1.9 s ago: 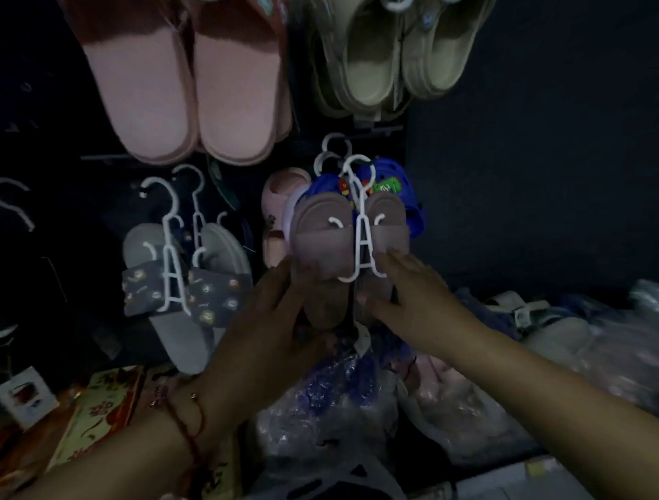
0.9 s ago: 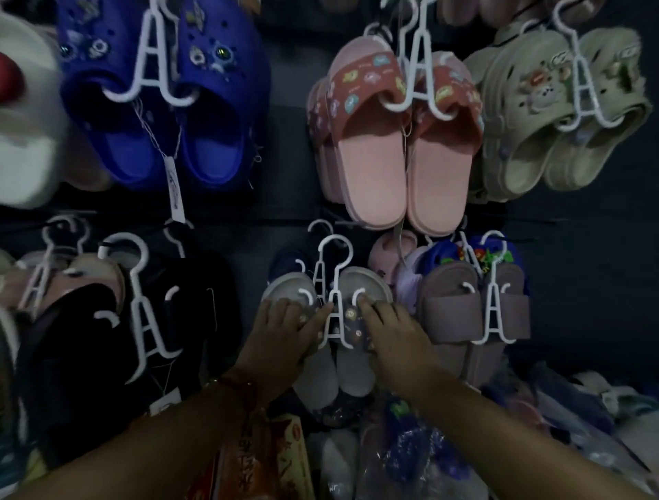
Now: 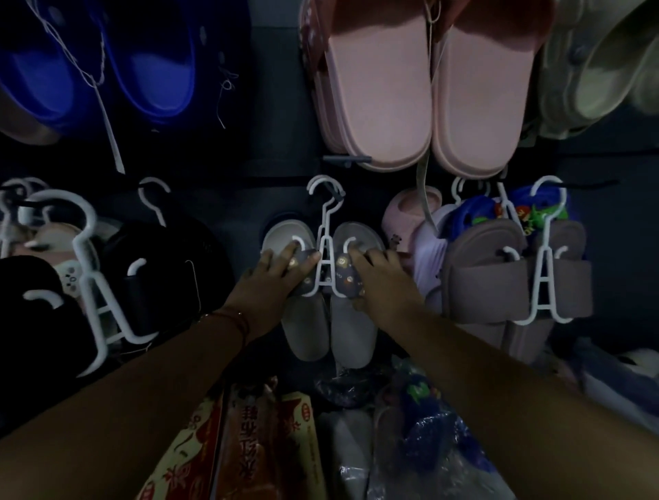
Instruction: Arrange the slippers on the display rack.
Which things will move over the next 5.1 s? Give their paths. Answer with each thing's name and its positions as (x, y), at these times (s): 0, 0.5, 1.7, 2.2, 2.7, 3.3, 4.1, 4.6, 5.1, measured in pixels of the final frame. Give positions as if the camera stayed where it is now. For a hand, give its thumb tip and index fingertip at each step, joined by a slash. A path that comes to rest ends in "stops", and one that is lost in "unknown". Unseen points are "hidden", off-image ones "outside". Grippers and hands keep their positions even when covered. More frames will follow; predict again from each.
black slippers on hanger: (93, 320) (93, 320) (93, 320) (107, 317) (137, 316) (165, 287) (162, 283) (171, 277) (163, 279)
left hand: (286, 295)/(316, 251) (313, 281)/(266, 265) (303, 323)/(279, 275) (60, 415)/(51, 322) (66, 395)/(73, 291) (115, 307)/(121, 236) (122, 273)/(87, 244) (153, 279)/(108, 240) (137, 290)/(92, 240)
right hand: (354, 297)/(351, 242) (338, 281)/(366, 264) (338, 292)/(378, 247) (126, 337)/(148, 275) (129, 310)/(144, 266) (160, 264)/(174, 244) (166, 272)/(217, 233) (153, 268)/(221, 246) (167, 273)/(215, 249)

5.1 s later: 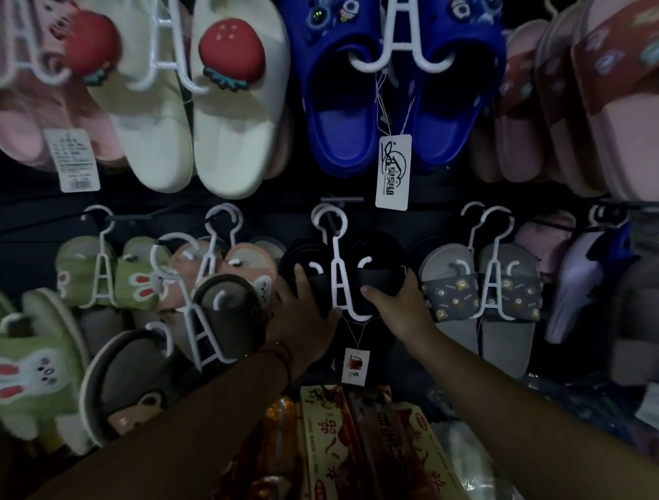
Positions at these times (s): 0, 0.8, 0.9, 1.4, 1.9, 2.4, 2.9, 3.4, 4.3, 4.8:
brown bear slippers on hanger: (175, 356) (192, 368) (193, 369) (205, 370) (217, 353) (222, 342) (224, 342) (226, 335) (224, 339) (227, 331)
left hand: (340, 304)/(296, 259) (194, 393)/(186, 336) (186, 401)/(176, 334) (166, 401)/(170, 315) (177, 378)/(192, 297) (185, 354)/(198, 295) (197, 326)/(143, 297) (204, 310)/(149, 294) (209, 353)/(179, 303) (18, 403)/outside
right hand: (363, 289)/(388, 267) (246, 354)/(255, 296) (230, 358)/(238, 301) (201, 355)/(218, 314) (214, 320)/(229, 285) (229, 305)/(243, 280) (216, 325)/(294, 295) (216, 302)/(288, 283) (215, 334)/(245, 275) (81, 382)/(93, 334)

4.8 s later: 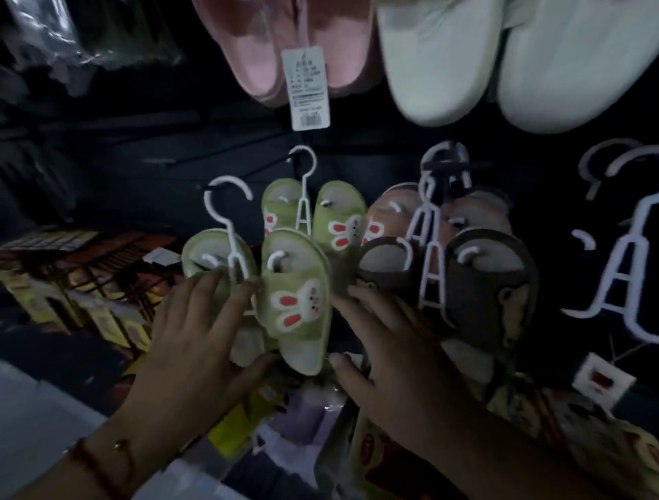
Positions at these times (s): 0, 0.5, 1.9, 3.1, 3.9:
green bunny slippers on hanger: (259, 297) (262, 295) (299, 267) (306, 260) (314, 257)
left hand: (274, 351)/(249, 285) (222, 338)/(230, 258) (265, 267)/(281, 209) (275, 236)/(241, 218) (294, 237)/(262, 228)
right hand: (333, 351)/(330, 295) (252, 311)/(272, 250) (314, 280)/(308, 216) (293, 228)/(366, 220) (312, 220)/(371, 217)

